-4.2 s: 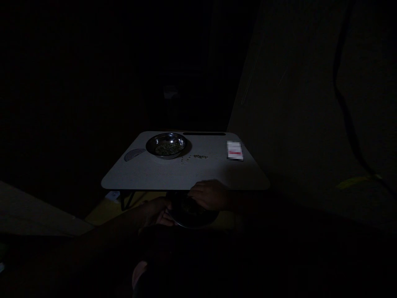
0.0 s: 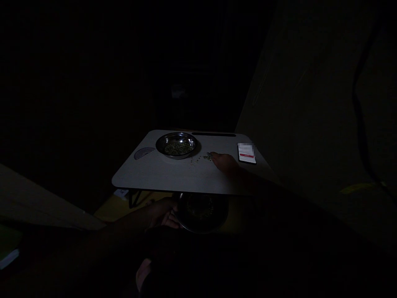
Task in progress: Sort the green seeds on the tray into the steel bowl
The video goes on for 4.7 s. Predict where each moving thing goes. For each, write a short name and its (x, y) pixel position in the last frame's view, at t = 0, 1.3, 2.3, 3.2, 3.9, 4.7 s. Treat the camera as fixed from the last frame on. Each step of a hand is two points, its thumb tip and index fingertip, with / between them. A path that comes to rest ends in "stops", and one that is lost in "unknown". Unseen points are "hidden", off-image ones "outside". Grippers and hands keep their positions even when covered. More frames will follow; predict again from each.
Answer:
small knife: (212, 155) (219, 159) (210, 153) (204, 157) (198, 163) (194, 164)
small pile of green seeds: (207, 157) (204, 161) (204, 161) (201, 162) hidden hidden
right hand: (212, 159)/(211, 154) (222, 164)/(218, 157) (212, 156)/(210, 151) (206, 158)/(198, 155) (205, 163)/(198, 162) (203, 164)/(193, 163)

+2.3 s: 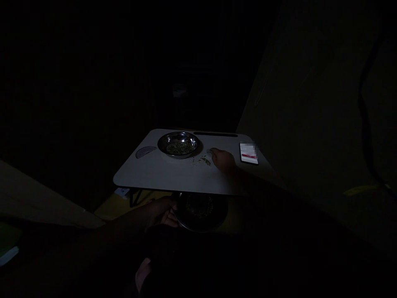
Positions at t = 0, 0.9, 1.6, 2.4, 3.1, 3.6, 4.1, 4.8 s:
small knife: (212, 152) (205, 157) (199, 163) (195, 163) (196, 166) (201, 162) stops
right hand: (214, 156)/(211, 151) (207, 158)/(200, 154) (206, 162)/(199, 162) (204, 164)/(194, 162) (204, 164)/(196, 165) (208, 161)/(200, 162) (207, 160)/(201, 158) (208, 164)/(200, 163)

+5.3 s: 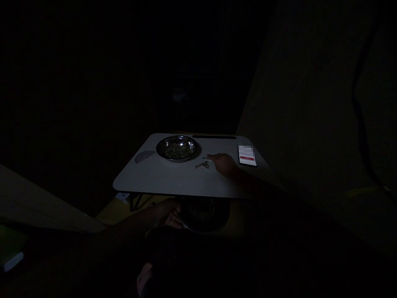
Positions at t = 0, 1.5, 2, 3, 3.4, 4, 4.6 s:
small knife: (208, 158) (216, 162) (220, 167) stops
right hand: (217, 162)/(208, 156) (222, 166)/(217, 163) (228, 168)/(222, 166) (226, 170)/(220, 167) (225, 168)/(219, 165) (224, 167)/(217, 165) (228, 167)/(221, 165)

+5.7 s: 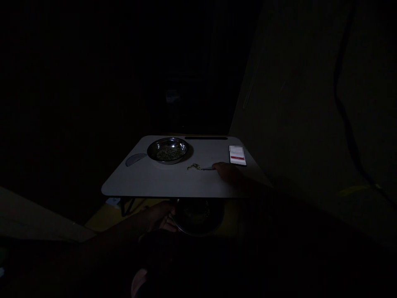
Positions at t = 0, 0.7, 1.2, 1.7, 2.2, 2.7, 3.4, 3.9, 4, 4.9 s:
small knife: (211, 169) (210, 169) (211, 172) (212, 174) (210, 174) (208, 176) (208, 178) (204, 187) (201, 190) (207, 176)
right hand: (219, 170)/(212, 167) (219, 170)/(212, 168) (219, 173)/(213, 170) (220, 177)/(213, 173) (218, 178)/(209, 175) (216, 181)/(206, 175) (214, 183)/(208, 179) (210, 192)/(203, 188) (208, 195)/(201, 192) (213, 178)/(208, 175)

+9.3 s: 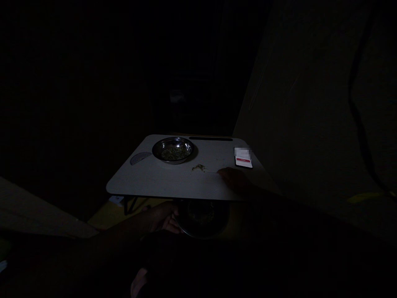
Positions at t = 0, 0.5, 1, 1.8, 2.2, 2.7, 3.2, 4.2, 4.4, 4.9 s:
small knife: (215, 172) (213, 171) (210, 175) (201, 197) (204, 193) (209, 173) stops
right hand: (223, 177)/(218, 173) (220, 175)/(215, 172) (217, 178)/(211, 175) (210, 203)/(204, 199) (212, 196)/(206, 194) (216, 176)/(212, 174) (216, 175)/(213, 173) (217, 174)/(214, 172) (216, 173)/(212, 171) (219, 176)/(214, 173)

